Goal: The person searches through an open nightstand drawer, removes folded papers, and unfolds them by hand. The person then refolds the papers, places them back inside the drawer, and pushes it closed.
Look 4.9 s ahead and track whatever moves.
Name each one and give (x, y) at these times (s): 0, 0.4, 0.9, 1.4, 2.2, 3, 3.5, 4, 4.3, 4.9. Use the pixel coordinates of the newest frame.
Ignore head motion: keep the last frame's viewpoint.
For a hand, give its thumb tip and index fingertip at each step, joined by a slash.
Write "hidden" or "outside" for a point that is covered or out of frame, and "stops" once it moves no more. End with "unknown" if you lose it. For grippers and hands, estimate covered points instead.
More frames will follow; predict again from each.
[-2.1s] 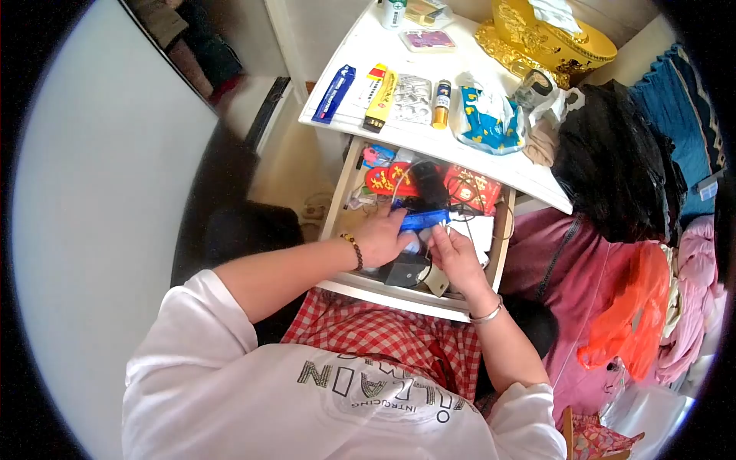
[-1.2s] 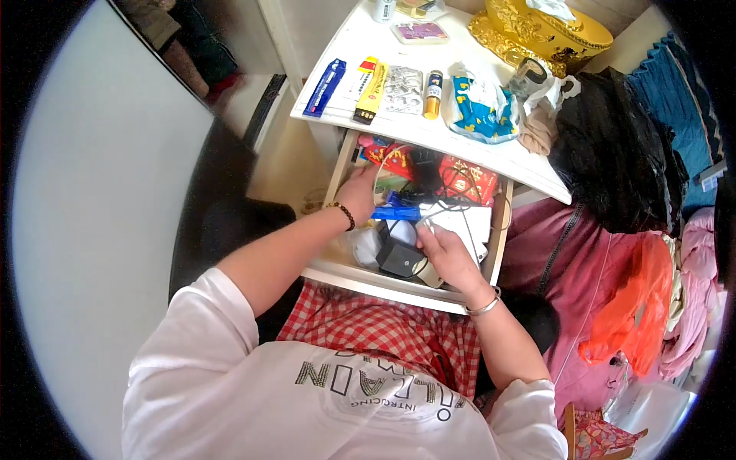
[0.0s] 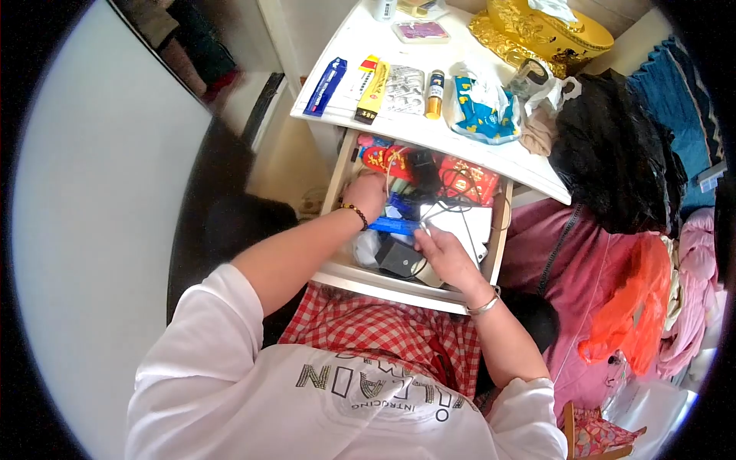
small clear bag with a round trinket: hidden (385, 175) (403, 180) (427, 207) (435, 224) (426, 211) (423, 213) (381, 195) hidden hidden
bunch of cotton swabs: (425, 229) (426, 229) (427, 230) (451, 221) (465, 233) (458, 218) (454, 216) (454, 215) (450, 217) (449, 220)
left hand: (381, 192)/(379, 188) (375, 174)/(370, 174) (394, 181)/(396, 173) (418, 210)/(423, 200) (413, 232)/(420, 228) (419, 207)/(424, 208) (416, 202)/(418, 211) (382, 184)/(383, 187) (361, 186)/(360, 185) (392, 218)/(382, 210)
right hand: (420, 231)/(423, 247) (419, 232)/(421, 245) (421, 231)/(423, 246) (429, 221)/(426, 217) (444, 228)/(449, 221) (437, 219)/(432, 221) (441, 214)/(435, 228) (442, 215)/(434, 226) (437, 220)/(428, 227) (433, 220)/(426, 226)

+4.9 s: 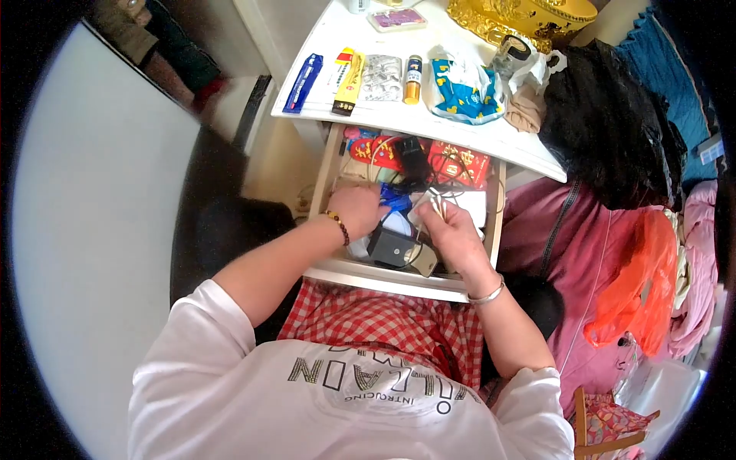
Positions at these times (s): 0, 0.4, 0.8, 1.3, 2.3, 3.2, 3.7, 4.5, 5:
blue ointment box: (391, 211) (384, 208) hidden hidden (352, 175) (370, 160) stops
folded white and blue paper slip: (396, 223) (396, 223) (396, 223) (396, 223) (396, 223) (407, 202) (414, 190) (420, 194) (429, 200)
bunch of cotton swabs: (438, 206) (435, 209) (433, 208) (433, 209) (439, 204) (443, 200) (451, 202) stops
left hand: (382, 208)/(372, 201) (384, 221)/(371, 215) (376, 198)/(356, 174) (373, 201)/(359, 181) (344, 185)/(343, 175) (360, 184)/(366, 180) (399, 193)/(403, 202) (407, 195)/(413, 200) (420, 214)/(417, 200)
right hand: (422, 207)/(416, 214) (420, 209)/(413, 213) (418, 209)/(411, 211) (417, 212)/(413, 209) (426, 206)/(421, 212) (431, 201)/(424, 206) (429, 205)/(423, 205) (434, 201)/(426, 204) (433, 205)/(430, 205)

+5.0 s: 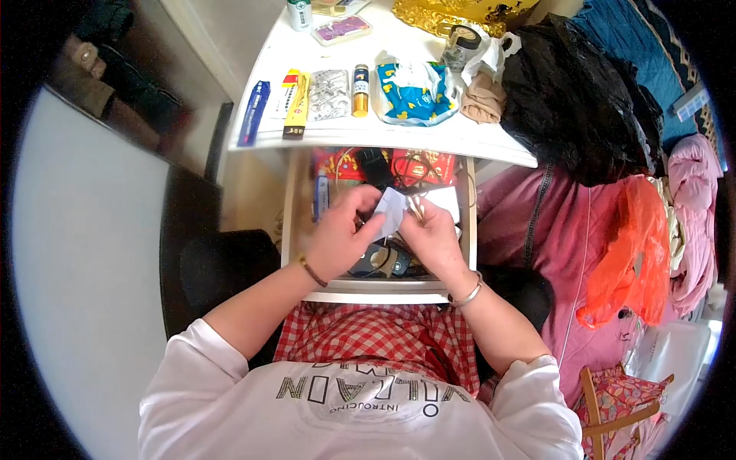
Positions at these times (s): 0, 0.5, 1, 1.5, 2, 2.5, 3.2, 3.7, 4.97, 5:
folded white and blue paper slip: (389, 213) (383, 208) (382, 203) (373, 211) (380, 204) (386, 205) (379, 197) stops
bunch of cotton swabs: (415, 208) (428, 199) (424, 207) (413, 214) (422, 208) (442, 193) (430, 206) (430, 204) (443, 191) (444, 191)
left hand: (386, 225)/(382, 212) (359, 193)/(368, 198) (361, 194)/(368, 195) (367, 219)/(378, 205) (362, 208)/(373, 200) (363, 204)/(369, 205) (362, 200)/(362, 199) (365, 203)/(364, 201) (334, 180)/(338, 178) (331, 178)/(335, 177)
right hand: (398, 215)/(396, 215) (409, 203)/(406, 211) (398, 212)/(396, 218) (386, 223)/(393, 230) (395, 213)/(399, 222) (425, 190)/(422, 207) (402, 211)/(401, 204) (409, 202)/(404, 202) (422, 197)/(416, 200) (423, 196)/(417, 199)

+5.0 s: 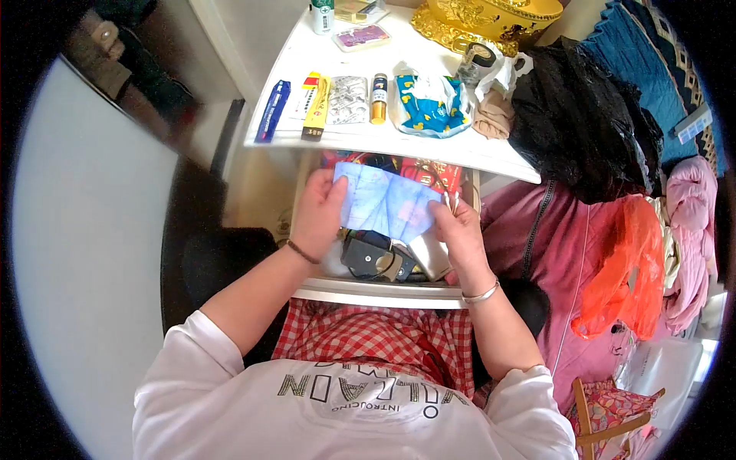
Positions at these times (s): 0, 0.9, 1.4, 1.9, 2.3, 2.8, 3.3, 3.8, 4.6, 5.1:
bunch of cotton swabs: (452, 201) (453, 201) (439, 215) (446, 209) (445, 207) (448, 207) (451, 202) (460, 200) (467, 205) (468, 205)
left hand: (344, 182)/(348, 180) (335, 178)/(335, 173) (333, 177)/(332, 172) (335, 178)/(333, 174) (336, 178)/(335, 175) (336, 177)/(336, 173) (336, 179)/(336, 175) (335, 176)/(337, 172) (343, 186)/(344, 183) (336, 177)/(343, 178)
right hand: (432, 205)/(425, 207) (436, 199)/(428, 199) (410, 216)/(408, 213) (419, 207)/(415, 206) (419, 204)/(416, 197) (426, 206)/(422, 200) (429, 202)/(423, 192) (442, 199)/(432, 192) (451, 202)/(441, 195) (455, 200)/(438, 195)

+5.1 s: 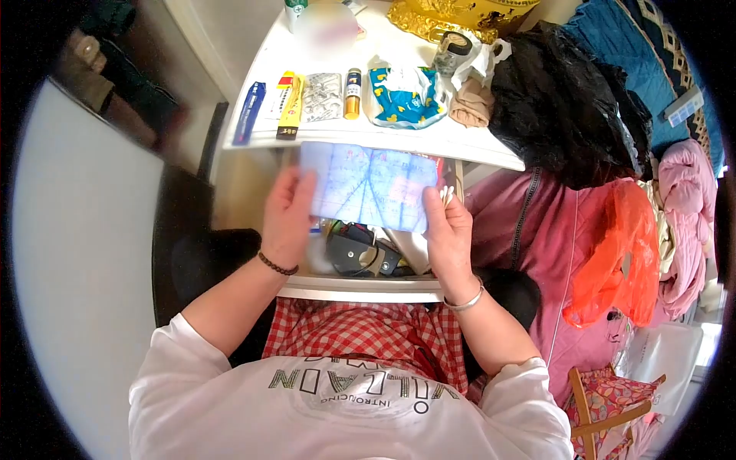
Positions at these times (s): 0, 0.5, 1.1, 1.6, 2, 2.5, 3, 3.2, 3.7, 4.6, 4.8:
folded white and blue paper slip: (369, 186) (375, 182) (373, 194) (382, 178) (384, 180) (372, 192) (370, 192) (377, 185) stops
left hand: (311, 175)/(319, 176) (327, 184)/(328, 184) (326, 200)/(330, 193) (322, 194)/(327, 196) (315, 175)/(326, 191) (326, 203)/(334, 197) (329, 208)/(337, 197) (329, 207)/(333, 195) (322, 205)/(331, 197) (314, 188)/(324, 183) (324, 180)/(330, 178)
right hand: (433, 191)/(415, 187) (436, 192)/(420, 191) (435, 192)/(422, 191) (442, 187)/(428, 189) (441, 187)/(429, 193) (434, 190)/(424, 195) (431, 189)/(418, 191) stops

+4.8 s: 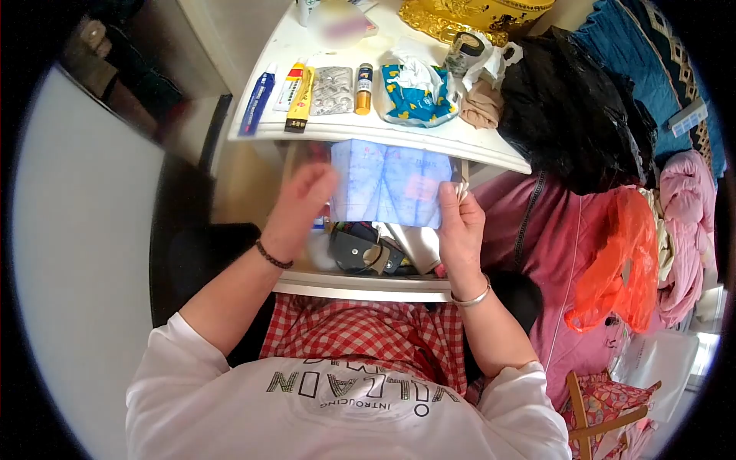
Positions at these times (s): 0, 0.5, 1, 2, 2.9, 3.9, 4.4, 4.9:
bunch of cotton swabs: (461, 191) (460, 191) (458, 190) (466, 189) (472, 192) stops
left hand: (332, 175)/(338, 173) (338, 185)/(341, 174) (320, 169)/(326, 172) (318, 174)/(325, 180) (319, 173)/(325, 179) (319, 173)/(324, 178) (319, 171)/(327, 174) (317, 170)/(328, 173)
right hand: (445, 189)/(431, 188) (445, 189)/(432, 192) (445, 187)/(429, 187) (450, 186)/(434, 187) (458, 188)/(443, 187) (463, 186)/(447, 186) stops

